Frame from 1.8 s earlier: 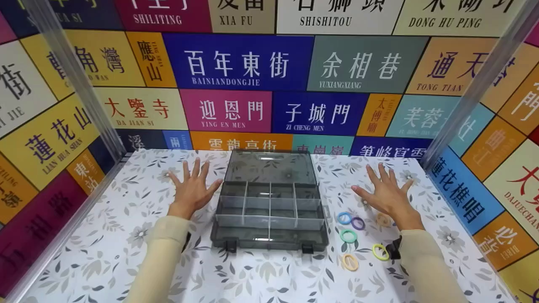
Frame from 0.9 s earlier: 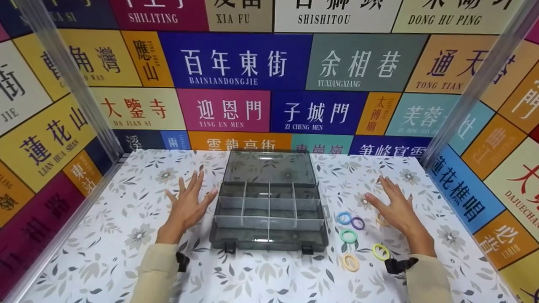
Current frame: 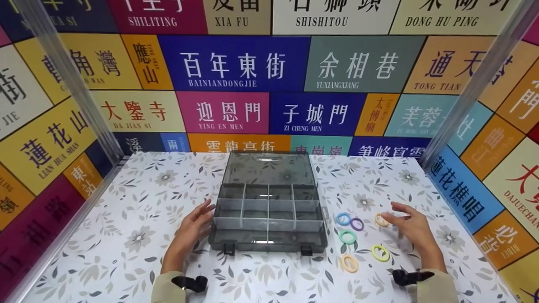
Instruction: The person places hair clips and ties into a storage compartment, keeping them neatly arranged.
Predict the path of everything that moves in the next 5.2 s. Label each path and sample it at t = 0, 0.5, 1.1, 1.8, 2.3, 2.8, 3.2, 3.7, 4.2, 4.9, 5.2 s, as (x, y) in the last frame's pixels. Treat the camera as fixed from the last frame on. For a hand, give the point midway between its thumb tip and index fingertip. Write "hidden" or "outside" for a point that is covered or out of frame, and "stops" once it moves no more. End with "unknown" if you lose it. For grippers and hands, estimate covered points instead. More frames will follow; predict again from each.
pale orange hair tie: (382, 220) (383, 219) (383, 219) (382, 215) (375, 205) (359, 201) (343, 197) (316, 193) (289, 196) (264, 208) (254, 214)
right hand: (392, 203) (386, 213) (385, 215) (384, 210) (378, 202) (362, 197) (346, 194) (319, 191) (293, 194) (267, 206) (257, 213)

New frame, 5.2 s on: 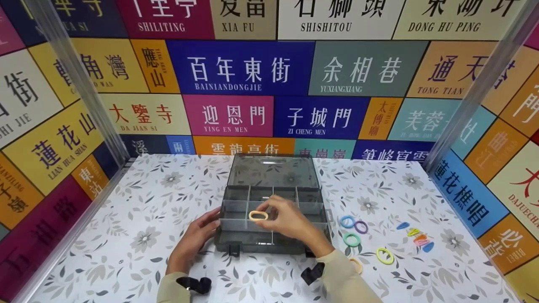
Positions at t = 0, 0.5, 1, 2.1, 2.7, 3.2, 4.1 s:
pale orange hair tie: (259, 215) (240, 222) (231, 226) (227, 229) (228, 235) (228, 239) (228, 239)
right hand: (262, 214) (244, 221) (235, 225) (230, 228) (230, 227) (249, 221) (313, 194)

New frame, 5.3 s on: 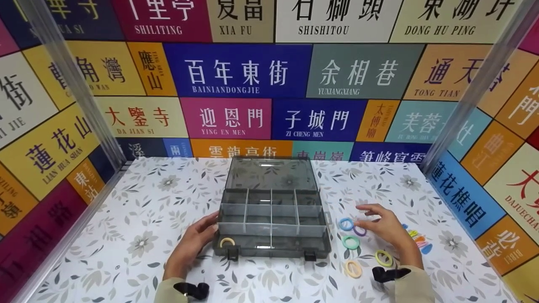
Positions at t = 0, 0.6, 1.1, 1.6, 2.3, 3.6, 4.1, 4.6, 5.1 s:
purple hair tie: (360, 230) (360, 230) (360, 229) (361, 226) (360, 218) (322, 203) (295, 202) (272, 211) (253, 219)
right hand: (360, 209) (363, 223) (363, 226) (362, 224) (361, 214) (324, 204) (299, 201) (274, 209) (255, 217)

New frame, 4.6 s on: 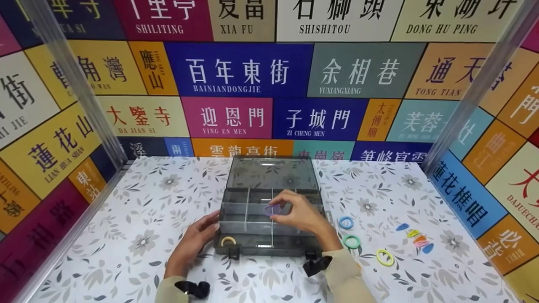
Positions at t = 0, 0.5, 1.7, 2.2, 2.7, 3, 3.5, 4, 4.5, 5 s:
purple hair tie: (273, 210) (254, 217) (226, 228) (225, 231) (225, 233) (235, 239) stops
right hand: (275, 208) (256, 216) (229, 228) (229, 229) (229, 230) (228, 231) (232, 226) (253, 216) (288, 209) (324, 201)

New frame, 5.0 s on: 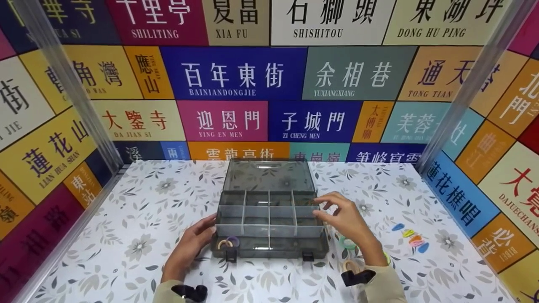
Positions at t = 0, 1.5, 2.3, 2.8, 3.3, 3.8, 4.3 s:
blue hair tie: hidden (342, 223) (342, 222) (343, 214) (338, 206) (321, 205) (303, 210)
right hand: (319, 202) (347, 219) (347, 219) (347, 212) (342, 203) (326, 203) (307, 208)

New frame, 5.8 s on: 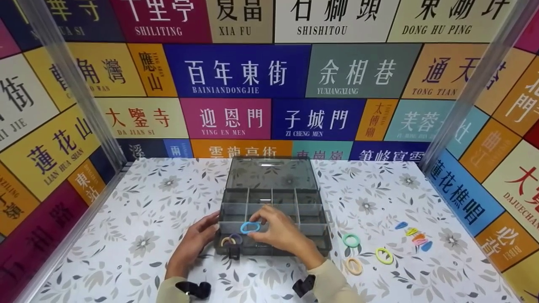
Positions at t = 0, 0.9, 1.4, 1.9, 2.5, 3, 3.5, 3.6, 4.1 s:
blue hair tie: (250, 226) (242, 231) (247, 230) (247, 231) (249, 240) stops
right hand: (255, 226) (247, 229) (251, 228) (251, 229) (254, 227) (277, 222) (321, 205) (328, 204) (349, 214)

